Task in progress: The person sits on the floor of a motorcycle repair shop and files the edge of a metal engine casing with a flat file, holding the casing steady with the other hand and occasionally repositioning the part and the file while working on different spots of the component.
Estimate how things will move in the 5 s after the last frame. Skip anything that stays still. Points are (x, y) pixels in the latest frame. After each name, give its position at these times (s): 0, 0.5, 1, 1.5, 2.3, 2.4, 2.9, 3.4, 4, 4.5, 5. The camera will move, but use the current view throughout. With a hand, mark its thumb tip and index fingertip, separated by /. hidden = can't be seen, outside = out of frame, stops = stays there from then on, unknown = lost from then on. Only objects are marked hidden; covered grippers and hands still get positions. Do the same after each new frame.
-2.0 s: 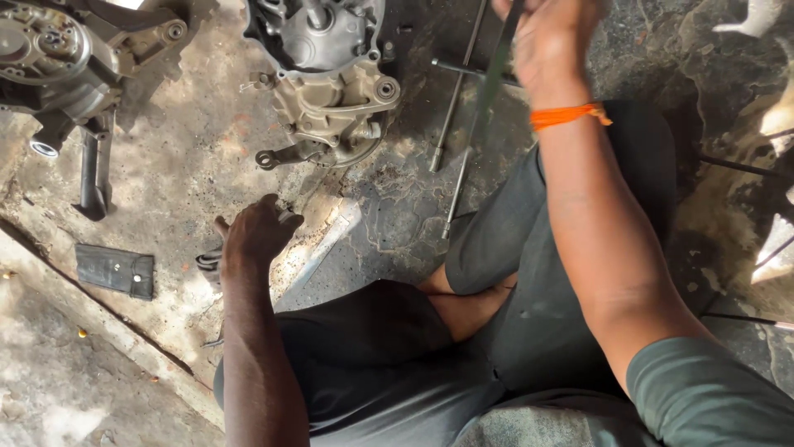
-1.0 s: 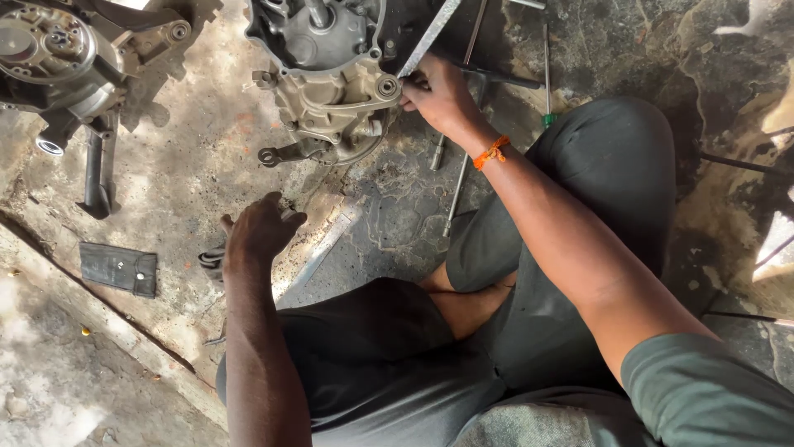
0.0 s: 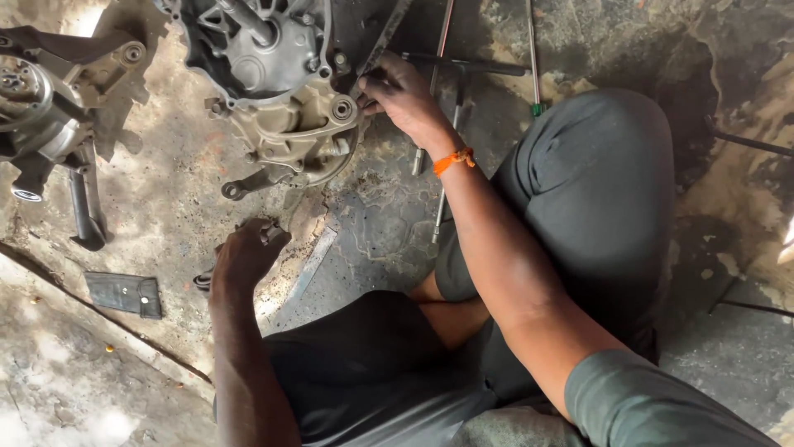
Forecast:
long green hacksaw blade: (402, 7) (412, 2) (408, 6) (412, 8) (399, 11) (407, 3) (409, 10) (400, 9) (420, 15) (432, 156) (360, 192)
right hand: (360, 78)/(355, 65) (354, 85)/(353, 72) (359, 87)/(358, 73) (358, 83)/(355, 72) (358, 88)/(355, 74) (357, 90)/(353, 76) (362, 83)/(357, 67) (358, 92)/(355, 75) (362, 78)/(362, 70) (359, 99)/(355, 90) (378, 110)/(370, 95)

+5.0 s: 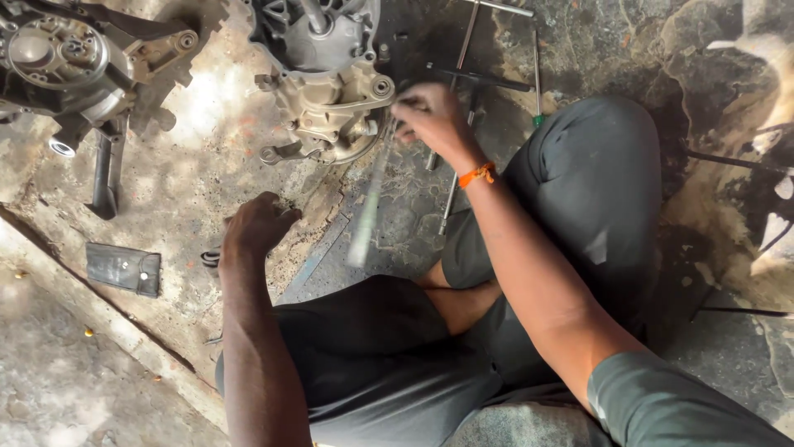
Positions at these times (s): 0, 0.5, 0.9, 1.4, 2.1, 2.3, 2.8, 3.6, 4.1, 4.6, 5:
long green hacksaw blade: (375, 189) (409, 259) (391, 250) (393, 245) (383, 215) (387, 206) (391, 197) (394, 207) (397, 205) (398, 202) (403, 200)
right hand: (401, 115)/(395, 103) (391, 158)/(390, 164) (383, 155)/(380, 160) (376, 146)/(374, 159) (390, 129)/(392, 127) (386, 125)/(387, 114) (389, 127)/(391, 114) (380, 144)/(381, 128) (374, 140)/(376, 122) (384, 134)/(385, 119) (381, 129)/(382, 118)

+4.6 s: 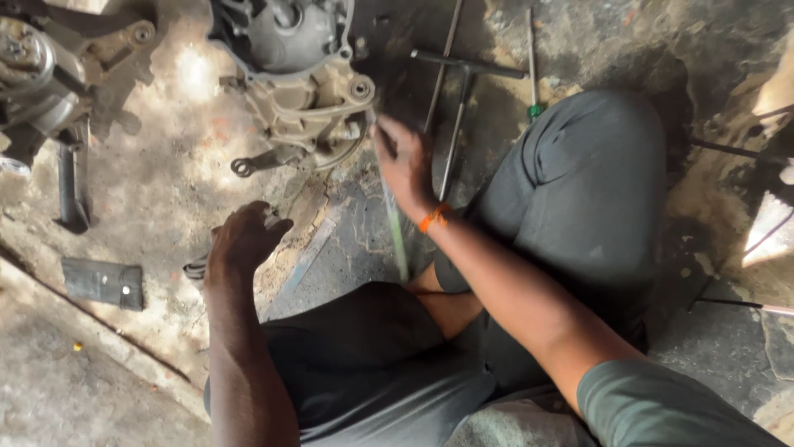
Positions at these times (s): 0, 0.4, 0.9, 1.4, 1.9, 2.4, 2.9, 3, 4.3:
long green hacksaw blade: (390, 202) (395, 200) (403, 198) (413, 192) (409, 193) (403, 172) (426, 182) (430, 183) (406, 157)
wide blue-grey saw blade: (304, 263) (304, 263) (304, 263) (304, 263) (304, 263) (304, 263) (304, 263) (304, 263) (265, 233)
left hand: (291, 224)/(269, 208) (291, 224)/(269, 210) (291, 225)/(267, 209) (291, 225)/(269, 212) (291, 220)/(265, 204) (291, 224)/(265, 209) (304, 230)/(288, 230) (312, 233)/(297, 232) (242, 202)/(246, 194)
right hand: (372, 129)/(371, 112) (368, 125)/(368, 112) (368, 126)/(365, 113) (375, 120)/(374, 113) (370, 123)/(366, 115) (369, 109)/(368, 104) (403, 99)/(411, 82) (405, 93)/(416, 68) (324, 182)/(339, 162)

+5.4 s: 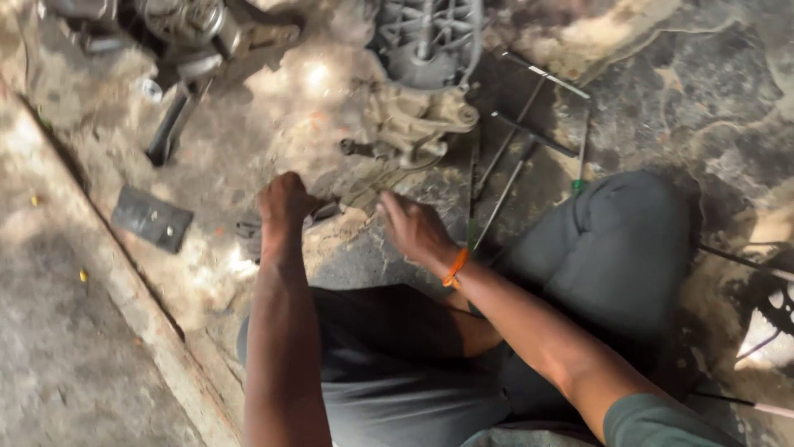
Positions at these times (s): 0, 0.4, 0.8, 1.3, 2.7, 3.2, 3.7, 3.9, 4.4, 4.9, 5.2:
wide blue-grey saw blade: (354, 209) (357, 189) (394, 191) (452, 177) (471, 191) (489, 180) (509, 180) (511, 172) (492, 195) stops
left hand: (314, 203)/(305, 197) (299, 201)/(304, 193) (300, 194)/(297, 182) (311, 188)/(300, 177) (341, 135)/(317, 125) (353, 137)/(329, 124) (355, 142)/(334, 126) (349, 144)/(329, 128) (350, 136)/(328, 123) (348, 135)/(327, 119) (355, 131)/(331, 112)
right hand: (387, 213)/(383, 193) (381, 210)/(389, 213) (396, 230)/(399, 237) (429, 212)/(433, 206) (447, 178)/(452, 158) (457, 151)/(451, 153) (469, 143)/(471, 157) (472, 138)/(475, 159) (462, 157)/(465, 148) stops

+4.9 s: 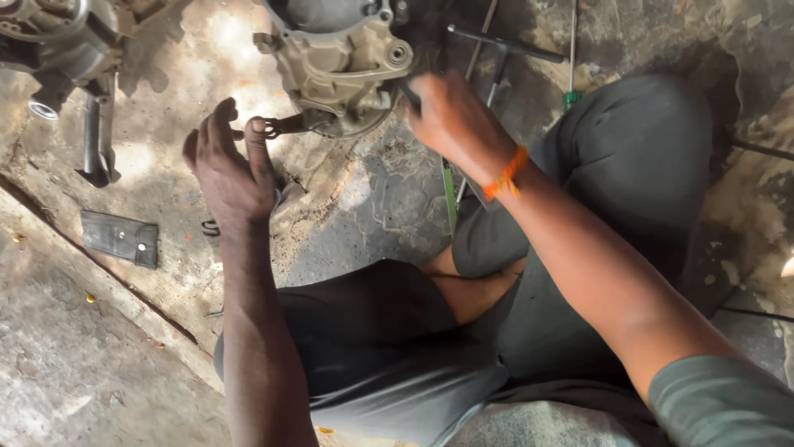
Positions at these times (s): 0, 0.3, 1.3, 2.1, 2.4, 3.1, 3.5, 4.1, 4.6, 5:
wide blue-grey saw blade: (444, 147) (443, 148) (436, 151) (433, 154) (426, 151) (408, 182) (391, 195) (385, 184) (400, 161) (398, 170)
right hand: (407, 111)/(416, 95) (405, 109)/(413, 89) (399, 112)/(404, 99) (400, 122)/(408, 97) (394, 120)/(409, 108) (400, 122)/(387, 116) (396, 143)/(385, 144) (389, 138)/(375, 124) (394, 117)/(387, 131) (392, 123)/(387, 133)

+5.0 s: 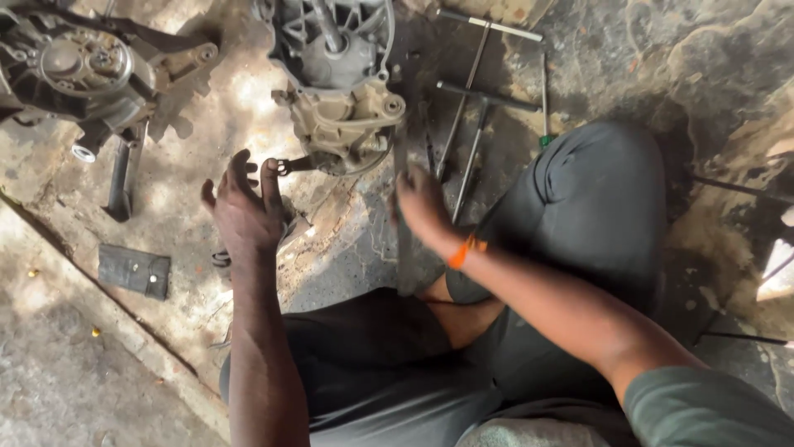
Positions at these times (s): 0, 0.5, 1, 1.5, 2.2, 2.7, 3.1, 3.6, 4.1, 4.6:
wide blue-grey saw blade: (402, 211) (390, 214) (387, 205) (389, 209) (392, 211) (395, 209) (425, 183) (463, 60) (454, 3) (429, 7)
left hand: (267, 159)/(243, 152) (269, 159)/(245, 153) (271, 160)/(247, 153) (272, 162)/(247, 153) (274, 162)/(248, 155) (274, 163)/(249, 156) (274, 162)/(250, 155) (264, 162)/(241, 154) (301, 172)/(275, 163) (304, 175)/(284, 170)
right hand: (397, 170)/(393, 179) (391, 180)/(386, 185) (393, 173)/(387, 181) (393, 175)/(385, 183) (393, 176)/(389, 185) (393, 175)/(388, 182) (426, 135)/(434, 117) (486, 81)/(420, 93) (421, 71)/(422, 68) (398, 95)/(399, 72)

